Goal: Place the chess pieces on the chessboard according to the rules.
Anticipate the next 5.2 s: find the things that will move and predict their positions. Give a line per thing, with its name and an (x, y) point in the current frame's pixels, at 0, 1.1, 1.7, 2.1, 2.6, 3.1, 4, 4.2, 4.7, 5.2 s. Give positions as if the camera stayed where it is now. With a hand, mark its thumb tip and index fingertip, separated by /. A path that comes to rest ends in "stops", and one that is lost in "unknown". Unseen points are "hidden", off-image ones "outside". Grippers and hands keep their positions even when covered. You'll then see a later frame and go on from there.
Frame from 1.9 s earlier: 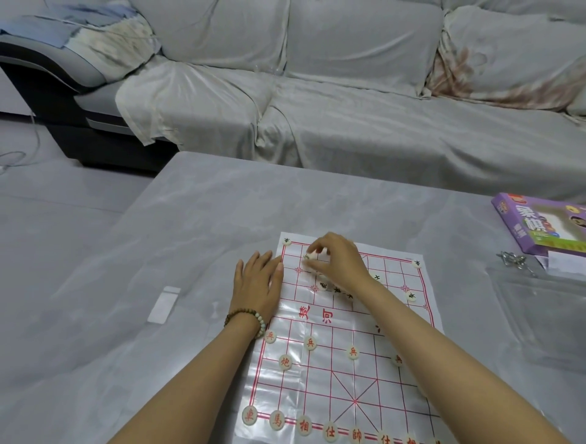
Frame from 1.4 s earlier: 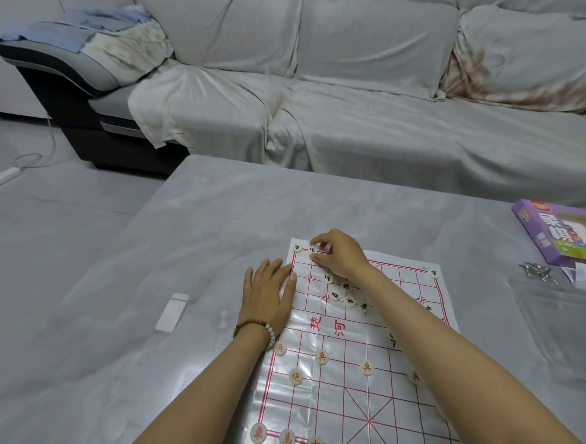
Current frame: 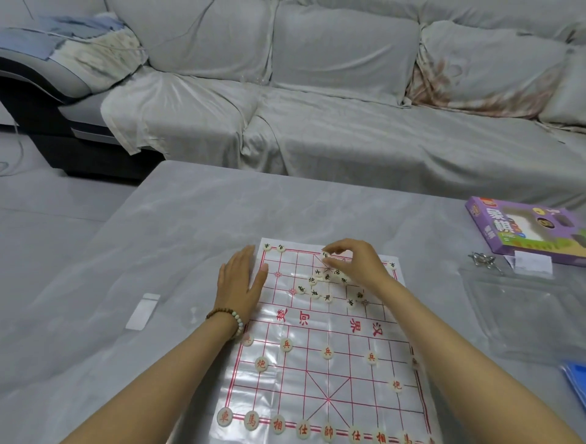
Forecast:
round chess piece, black horse: (326, 255) (375, 261) stops
round chess piece, black soldier: (385, 296) (385, 296) (386, 294) (400, 307) (403, 305) hidden hidden hidden (402, 308) (402, 308)
round chess piece, black soldier: (351, 302) (351, 302) (351, 302) (351, 302) (351, 302) (350, 300) (366, 302) (365, 301) hidden hidden
left hand: (266, 264)/(255, 245) (345, 268)/(336, 254) (353, 293)/(337, 270) (358, 307)/(341, 278) (336, 305)/(322, 278) (328, 301)/(315, 273) (319, 298)/(309, 273) (320, 303)/(307, 276) (320, 318)/(315, 280) (322, 299)/(314, 272)
right hand: (322, 259)/(323, 252) (373, 263)/(374, 257) (382, 295)/(384, 286) (401, 310)/(400, 297) (395, 308)/(397, 295) (346, 300)/(345, 291) (362, 301)/(362, 290) (359, 301)/(360, 290) (322, 296)/(319, 285) (331, 298)/(330, 289)

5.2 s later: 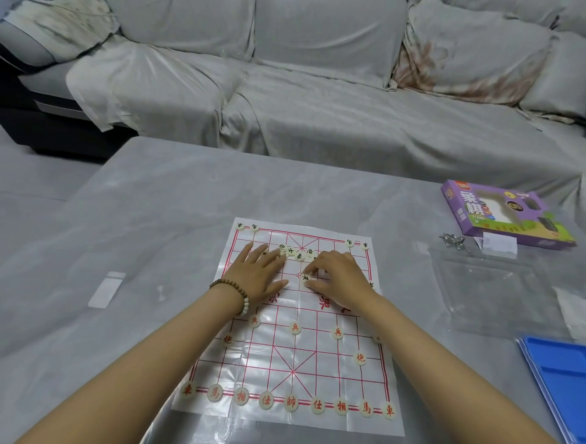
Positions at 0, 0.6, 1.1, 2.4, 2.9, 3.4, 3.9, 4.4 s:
round chess piece, black soldier: hidden (278, 269) (277, 270) (263, 270) stops
left hand: (292, 277)/(287, 251) (285, 268)/(282, 254) (283, 266)/(284, 257) (270, 265)/(265, 254) (281, 250)/(274, 235) (271, 246)/(265, 231) (203, 272)/(211, 246) (201, 267)/(211, 245)
right hand: (302, 276)/(302, 267) (296, 275)/(301, 266) (293, 273)/(298, 261) (303, 261)/(305, 253) (330, 245)/(334, 239) (307, 260)/(314, 252) (235, 263)/(233, 251) (225, 265)/(234, 258)

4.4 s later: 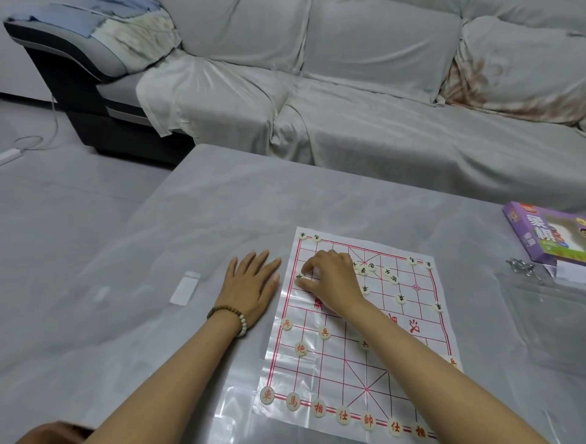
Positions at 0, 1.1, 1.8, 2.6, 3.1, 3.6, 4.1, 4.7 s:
round chess piece, black cannon: hidden (347, 259) (336, 252) (315, 259) (314, 264) stops
left hand: (276, 275)/(278, 253) (295, 257)/(292, 240) (297, 261)/(298, 247) (297, 261)/(298, 249) (297, 261)/(298, 249) (309, 259)/(309, 246) (374, 280)/(368, 265) (366, 278)/(360, 261)
right hand: (294, 274)/(301, 267) (345, 254)/(348, 248) (336, 253)/(332, 247) (309, 259)/(314, 250) (309, 261)/(312, 255) (362, 243)/(363, 237) (393, 281)/(396, 275) (369, 266)/(367, 259)

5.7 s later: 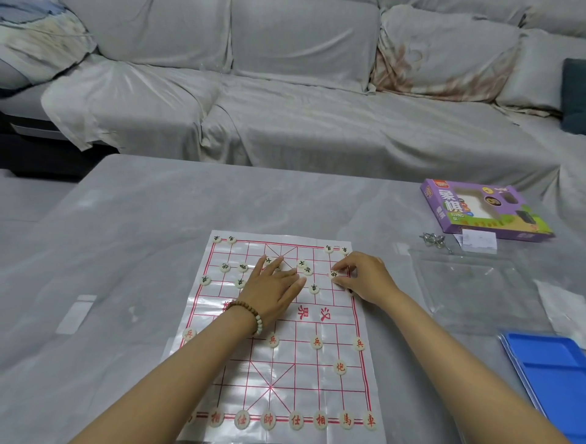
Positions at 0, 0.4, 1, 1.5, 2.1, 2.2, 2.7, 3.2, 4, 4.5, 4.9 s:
round chess piece, black general: (308, 271) (308, 271) (306, 266) (297, 251) (283, 245) stops
round chess piece, black elephant: (277, 265) (277, 265) (277, 265) (277, 265) (277, 265) (277, 265) (277, 265) (281, 266) (312, 244) stops
left hand: (303, 276)/(304, 273) (302, 276)/(303, 271) (249, 258)/(257, 256) (255, 251)/(262, 247) (258, 247)/(263, 250) (259, 247)/(262, 250) (259, 247)/(261, 250) (261, 247)/(262, 254) (296, 236)/(297, 236) (300, 243)/(301, 240) (251, 225)/(256, 222)
right hand: (331, 277)/(332, 267) (328, 275)/(330, 265) (298, 269)/(303, 256) (293, 252)/(299, 240) (280, 246)/(283, 238) (279, 244)/(283, 238) (273, 244)/(279, 239) (277, 266)/(281, 255) (305, 245)/(308, 237) (310, 244)/(313, 240) (302, 242)/(307, 232)

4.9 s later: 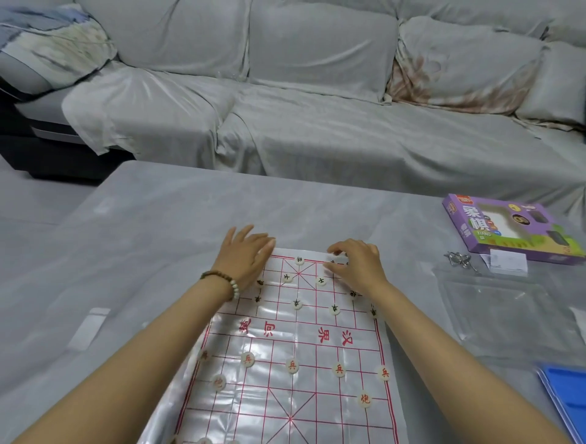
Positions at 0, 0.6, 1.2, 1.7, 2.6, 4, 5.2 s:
round chess piece, black elephant: (260, 282) (260, 280) (265, 260) (266, 254) (264, 255) (264, 254) hidden
round chess piece, black advisor: (287, 277) (287, 277) (287, 277) (287, 277) (287, 277) (280, 259) hidden
left hand: (272, 241)/(275, 236) (235, 270)/(241, 260) (243, 266)/(249, 264) (244, 263)/(251, 269) (260, 268)/(265, 262) (271, 255)/(267, 248) (290, 264)/(289, 249)
right hand: (322, 258)/(327, 247) (252, 281)/(260, 271) (261, 260)/(265, 252) (264, 252)/(267, 247) (294, 259)/(298, 255) (279, 259)/(282, 254) (319, 269)/(319, 263)

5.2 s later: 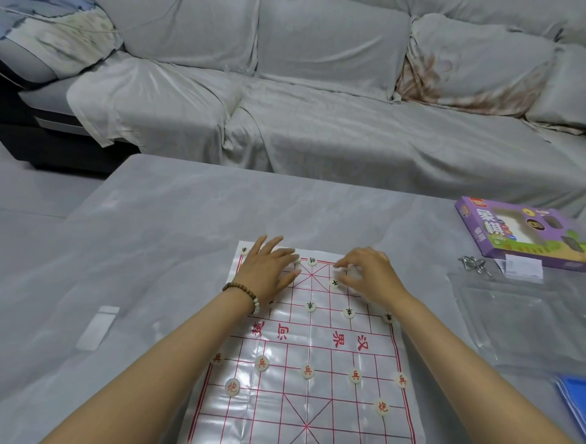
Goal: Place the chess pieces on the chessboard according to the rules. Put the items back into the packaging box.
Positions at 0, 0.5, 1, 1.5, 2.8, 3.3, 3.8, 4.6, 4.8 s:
round chess piece, black advisor: (334, 283) (334, 283) (333, 281) (329, 262) (294, 236) stops
left hand: (304, 266)/(302, 250) (310, 286)/(309, 277) (313, 276)/(311, 278) (317, 265)/(313, 245) (294, 297)/(289, 275) (278, 284)/(273, 267) (256, 255)/(248, 257) (361, 296)/(347, 280) (449, 339)/(424, 319)
right hand: (333, 272)/(332, 265) (324, 282)/(333, 269) (327, 280)/(326, 270) (324, 262)/(328, 254) (332, 301)/(324, 281) (317, 299)/(312, 276) (289, 269)/(288, 252) (435, 319)/(425, 294) (543, 377)/(530, 344)

